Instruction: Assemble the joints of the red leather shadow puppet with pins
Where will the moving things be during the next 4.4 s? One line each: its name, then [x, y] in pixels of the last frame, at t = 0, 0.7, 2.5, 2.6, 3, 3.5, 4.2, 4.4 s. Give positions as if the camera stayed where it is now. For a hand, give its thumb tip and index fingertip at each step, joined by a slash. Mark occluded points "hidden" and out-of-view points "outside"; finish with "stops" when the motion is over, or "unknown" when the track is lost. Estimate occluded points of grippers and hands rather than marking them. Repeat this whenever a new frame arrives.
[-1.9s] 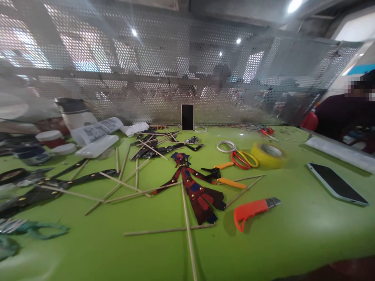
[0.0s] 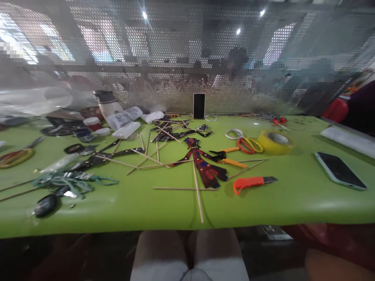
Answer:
thick wooden rod: [197, 191] [197, 191] [197, 191] [197, 191] [197, 186] [197, 185] [195, 180] [196, 194]
thin wooden stick: [185, 189] [185, 189] [185, 189] [185, 189] [184, 189] [183, 188] [200, 180] [208, 176]

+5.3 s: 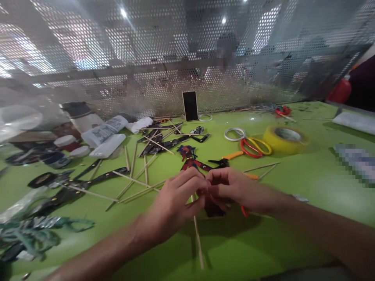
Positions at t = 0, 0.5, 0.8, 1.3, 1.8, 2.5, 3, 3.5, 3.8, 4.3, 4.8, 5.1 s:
red leather shadow puppet: [196, 169] [200, 179] [198, 176] [198, 178] [199, 178] [199, 179] [200, 180] [195, 160] [195, 163] [192, 164] stops
thick wooden rod: [196, 222] [196, 222] [198, 227] [198, 216] [199, 220] [193, 187] [195, 192] [219, 194] [222, 200] [223, 197] [208, 198] [211, 209]
thin wooden stick: [146, 191] [146, 191] [146, 191] [146, 191] [146, 191] [146, 191] [135, 194] [144, 189] [142, 190] [138, 193] stops
thin wooden stick: [91, 194] [91, 194] [91, 194] [91, 194] [91, 194] [91, 194] [87, 202] [96, 196] [98, 195] stops
left hand: [203, 191]/[208, 195] [195, 188]/[195, 193] [198, 195]/[199, 200] [199, 203]/[203, 206] [194, 211]/[203, 211] [206, 227]/[204, 231] [190, 193]/[209, 196] [216, 187]/[217, 194] [215, 190]/[218, 199] [212, 189]/[213, 196] [210, 187]/[216, 185] [213, 189]/[211, 192]
right hand: [207, 194]/[209, 195] [205, 193]/[216, 200] [210, 196]/[216, 201] [213, 202]/[209, 213] [215, 201]/[217, 216] [217, 186]/[226, 199] [219, 197]/[225, 209] [228, 188]/[240, 200] [228, 193]/[242, 200] [227, 192]/[242, 200] [220, 191]/[227, 201] [218, 191]/[223, 200]

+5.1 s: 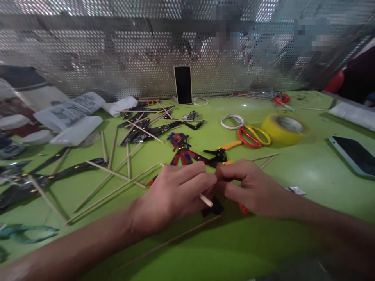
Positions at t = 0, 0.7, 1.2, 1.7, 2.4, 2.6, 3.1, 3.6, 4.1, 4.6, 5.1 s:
thick wooden rod: [205, 200] [210, 198] [211, 182] [218, 182] [221, 181] [222, 181] [166, 168] stops
thin wooden stick: [117, 191] [117, 193] [111, 197] stops
left hand: [212, 187]/[209, 190] [211, 191]/[214, 192] [213, 182]/[216, 178] [210, 181]/[212, 193] [207, 182]/[215, 190] [209, 183]/[215, 192] [210, 185]/[216, 193] [211, 186]/[216, 194] [214, 187]/[220, 193] [213, 188]/[218, 194] [208, 186]/[214, 199]
right hand: [218, 188]/[224, 200] [221, 188]/[233, 198] [228, 180]/[243, 195] [230, 184]/[245, 199] [232, 183]/[249, 198] [233, 185]/[251, 200] [233, 186]/[251, 199] [234, 185]/[249, 199] [234, 188]/[250, 202] [234, 186]/[248, 202] [234, 189]/[254, 202]

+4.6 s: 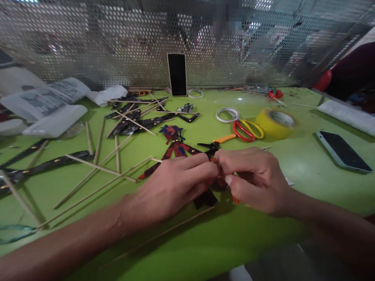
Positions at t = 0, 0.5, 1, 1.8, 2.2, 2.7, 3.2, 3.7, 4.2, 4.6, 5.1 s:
red leather shadow puppet: [180, 151] [181, 151] [180, 150] [177, 148] [174, 147] [174, 146] [175, 147] [175, 145] [177, 147] [180, 150] [181, 152]
thick wooden rod: [156, 160] [156, 160] [151, 163] [203, 175] [197, 175] [197, 175] [197, 178] [198, 177] [145, 158] [148, 161] [148, 163]
thin wooden stick: [97, 191] [96, 191] [83, 200] [81, 203] [76, 205] [77, 205] [79, 203] [79, 203] [80, 200] [83, 201] [84, 202]
thin wooden stick: [21, 199] [21, 199] [10, 204] [11, 209] [4, 212] [15, 209] stops
left hand: [207, 179]/[212, 185] [203, 177]/[208, 190] [208, 174]/[204, 185] [203, 176]/[211, 175] [198, 172]/[205, 176] [197, 171]/[205, 175] [192, 171]/[202, 176] [191, 171]/[203, 174] [204, 172]/[203, 180] [206, 174]/[204, 185] [206, 175]/[206, 184]
right hand: [228, 177]/[243, 192] [228, 179]/[248, 192] [219, 173]/[237, 191] [217, 176]/[226, 188] [212, 173]/[215, 184] [211, 179]/[212, 172] [207, 180]/[209, 173] [207, 177]/[208, 174] [216, 174]/[219, 172] [221, 171]/[219, 177] [222, 171]/[218, 179]

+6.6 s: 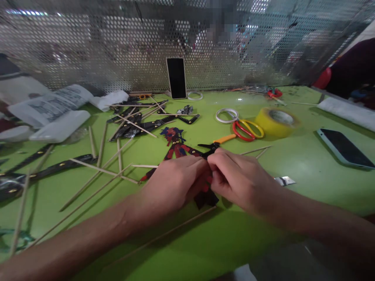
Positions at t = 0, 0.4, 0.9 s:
thin wooden stick: [20, 214] [14, 213] [16, 202]

